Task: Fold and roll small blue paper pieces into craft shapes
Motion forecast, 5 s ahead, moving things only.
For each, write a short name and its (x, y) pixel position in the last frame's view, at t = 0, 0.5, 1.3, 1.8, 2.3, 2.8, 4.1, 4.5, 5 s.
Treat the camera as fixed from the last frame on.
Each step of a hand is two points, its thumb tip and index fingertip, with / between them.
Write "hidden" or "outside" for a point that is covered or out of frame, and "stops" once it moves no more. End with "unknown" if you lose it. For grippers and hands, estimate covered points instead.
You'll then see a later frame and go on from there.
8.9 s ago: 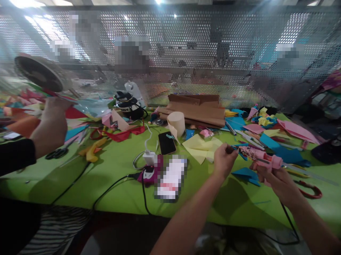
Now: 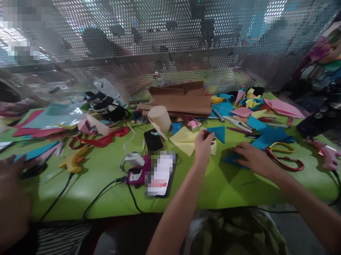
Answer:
folded blue paper triangle: (218, 133) (222, 136) (226, 138) (226, 137) (226, 138) (227, 138) (230, 138) stops
layered blue folded paper piece: (231, 158) (240, 149) (234, 142) (235, 142) stops
left hand: (214, 133)/(211, 135) (220, 135)/(215, 138) (225, 139)/(225, 139) (225, 140)/(227, 139) (226, 140)/(227, 140) (226, 138)/(227, 139) (227, 134)/(227, 139) stops
right hand: (235, 157)/(230, 152) (238, 146)/(240, 144) (235, 138)/(237, 137) (236, 138)/(237, 137) (236, 138)/(237, 137) (236, 137)/(237, 137) (238, 136)/(240, 137) (238, 136)/(241, 137) (238, 135)/(237, 134)

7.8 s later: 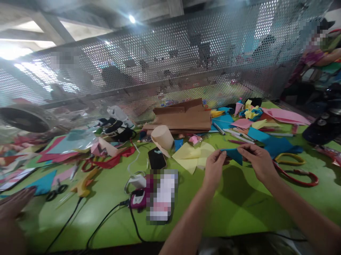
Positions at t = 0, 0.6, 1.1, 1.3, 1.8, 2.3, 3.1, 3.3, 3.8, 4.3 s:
right hand: (238, 149)/(238, 150) (235, 152)/(235, 151) (236, 151)/(236, 152) (236, 151)/(237, 153) (234, 153)/(234, 153) (233, 154)/(234, 154) (238, 153)/(238, 152) stops

